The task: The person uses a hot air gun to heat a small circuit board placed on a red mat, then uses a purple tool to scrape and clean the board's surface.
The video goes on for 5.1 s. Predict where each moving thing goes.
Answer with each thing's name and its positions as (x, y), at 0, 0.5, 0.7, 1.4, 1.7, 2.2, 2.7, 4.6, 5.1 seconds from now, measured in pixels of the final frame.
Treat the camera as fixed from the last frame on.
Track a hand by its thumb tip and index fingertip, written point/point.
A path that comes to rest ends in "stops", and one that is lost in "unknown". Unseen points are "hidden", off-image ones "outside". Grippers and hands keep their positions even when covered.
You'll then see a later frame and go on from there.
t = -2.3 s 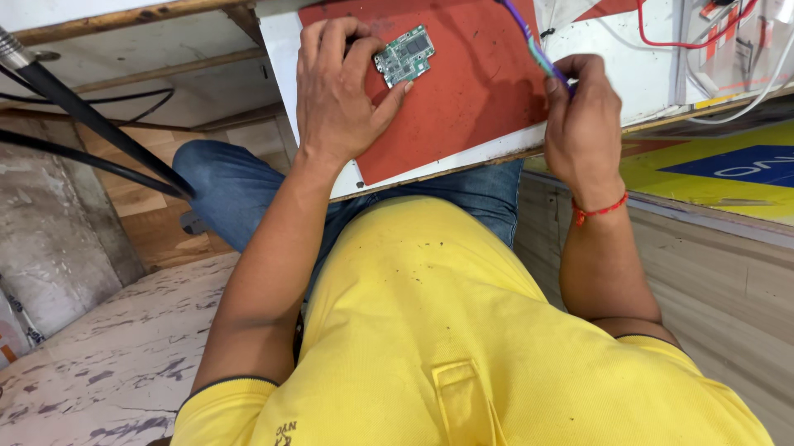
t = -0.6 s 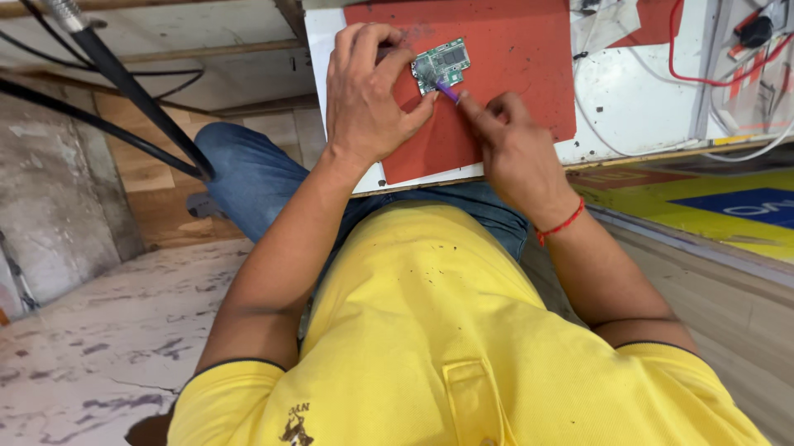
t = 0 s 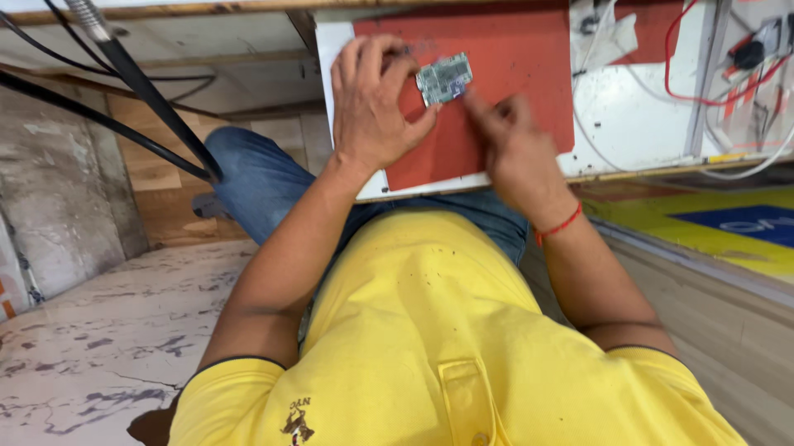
purple toothbrush: (462, 90) (452, 100) (455, 96) (457, 107) (465, 100) (483, 76) (467, 86) (452, 101) (477, 73)

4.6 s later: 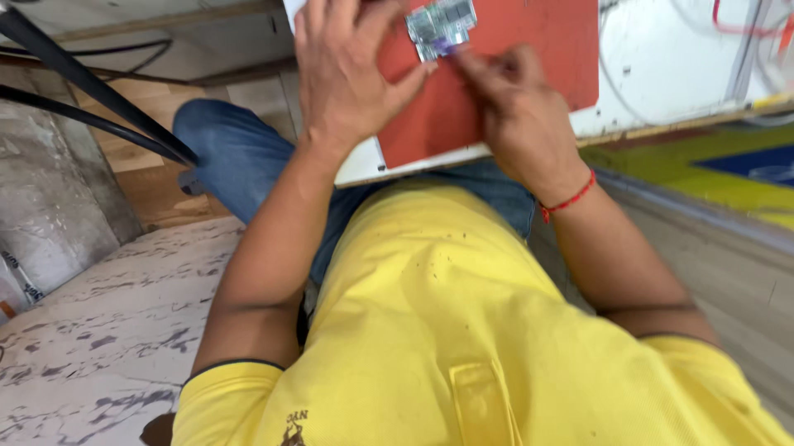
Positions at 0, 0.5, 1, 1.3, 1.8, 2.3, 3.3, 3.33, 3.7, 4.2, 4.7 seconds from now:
purple toothbrush: (445, 50) (474, 13) (471, 15) (454, 60) (476, 37) (469, 17) (446, 59) (464, 39) (449, 52) (442, 39) (450, 63)
small green circuit board: hidden (435, 25) (440, 24) (452, 25) (445, 36) (438, 27) (443, 34) (442, 35) (438, 23) (438, 21) (443, 38)
right hand: (496, 95)/(460, 50) (503, 93)/(471, 47) (505, 87)/(474, 38) (511, 93)/(476, 49) (506, 96)/(475, 48) (505, 95)/(471, 42) (499, 96)/(460, 49) (501, 96)/(463, 48) (498, 104)/(463, 56) (496, 90)/(462, 43) (493, 97)/(467, 53)

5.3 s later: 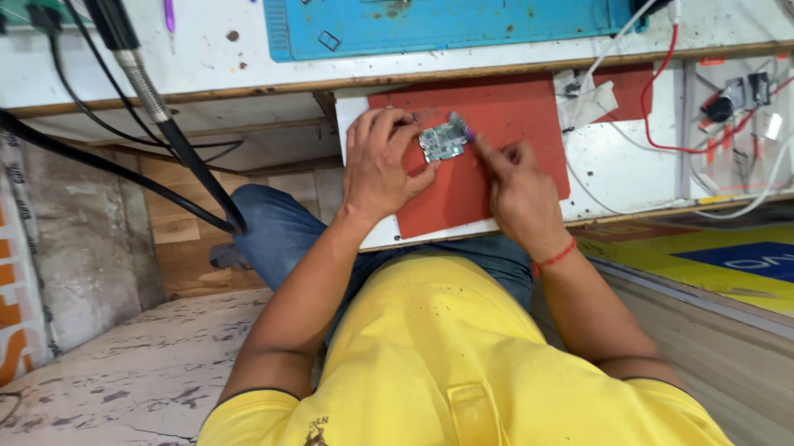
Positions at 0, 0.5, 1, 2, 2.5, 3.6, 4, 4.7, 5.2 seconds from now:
purple toothbrush: (469, 135) (467, 133) (469, 131) (460, 142) (445, 164) (444, 148) (445, 153) (448, 142) (453, 143)
right hand: (490, 183)/(464, 149) (490, 185)/(464, 151) (495, 183)/(468, 148) (493, 176)/(469, 146) (492, 185)/(465, 151) (478, 182)/(447, 148) (490, 181)/(463, 148) stops

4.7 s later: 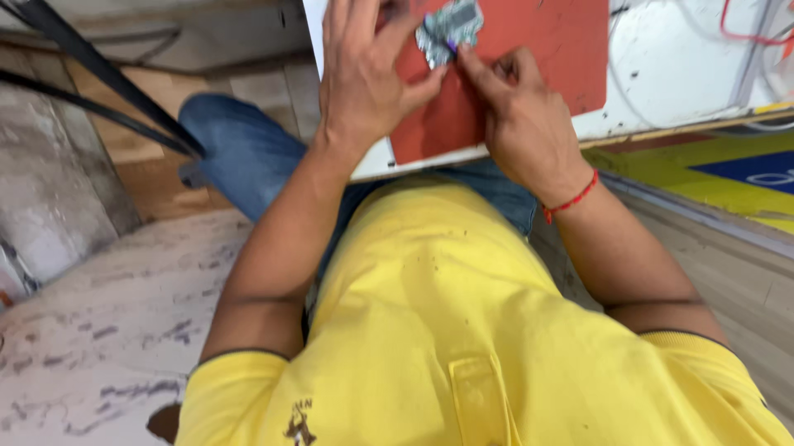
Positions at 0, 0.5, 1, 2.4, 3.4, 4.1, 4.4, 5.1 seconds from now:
purple toothbrush: (452, 47) (459, 48) (449, 78) (449, 58) (471, 36) (470, 37) (479, 15) (463, 22)
small green circuit board: (449, 31) (444, 48) (441, 45) (446, 40) (448, 47) (449, 44) (440, 40) (436, 38)
left hand: (429, 79)/(417, 29) (429, 77)/(411, 28) (430, 70)/(411, 21) (427, 77)/(405, 40) stops

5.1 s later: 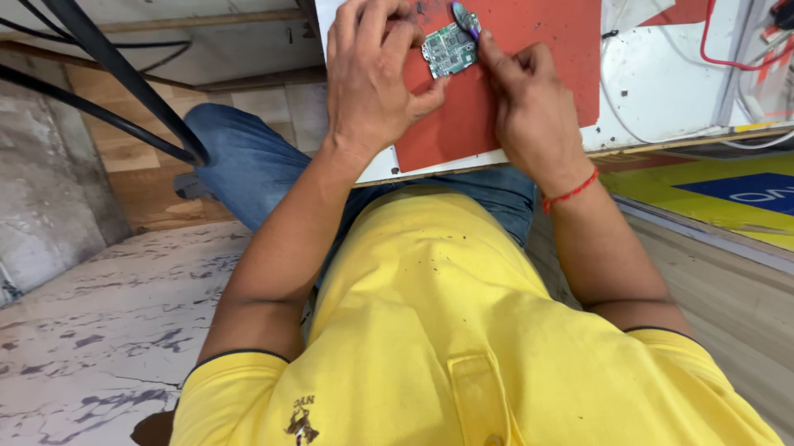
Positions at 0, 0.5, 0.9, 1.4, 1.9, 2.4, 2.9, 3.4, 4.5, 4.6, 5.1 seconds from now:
purple toothbrush: (476, 35) (489, 44) (449, 67) (467, 74) (482, 44) (480, 43) (481, 44) (488, 46) (459, 81) (491, 34) (489, 34)
small green circuit board: (450, 48) (462, 49) (452, 52) (472, 54) (466, 47) (467, 39) (461, 50) (460, 57) stops
left hand: (439, 85)/(420, 52) (443, 79)/(424, 48) (449, 80)/(431, 39) (449, 85)/(436, 49) (449, 84)/(429, 41) (447, 83)/(434, 34) (447, 94)/(422, 59) stops

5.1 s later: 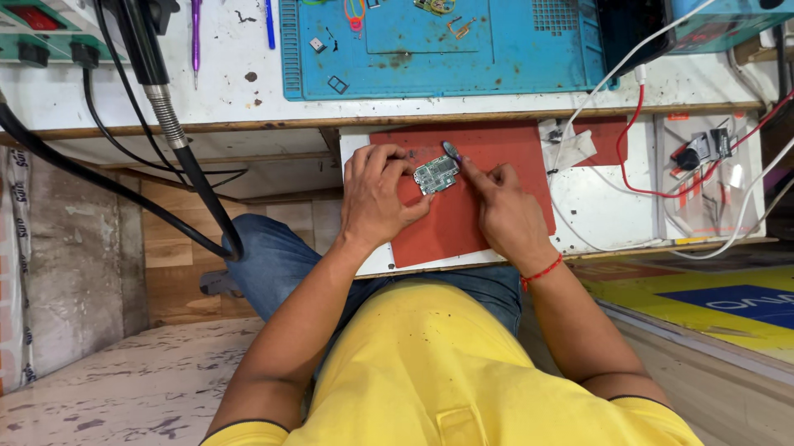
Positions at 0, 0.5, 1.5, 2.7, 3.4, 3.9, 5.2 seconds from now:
purple toothbrush: (458, 157) (458, 158) (453, 162) (452, 159) (454, 161) (436, 175) (457, 171)
left hand: (427, 200)/(411, 175) (428, 199)/(412, 172) (432, 195)/(419, 169) (430, 192)/(418, 164) stops

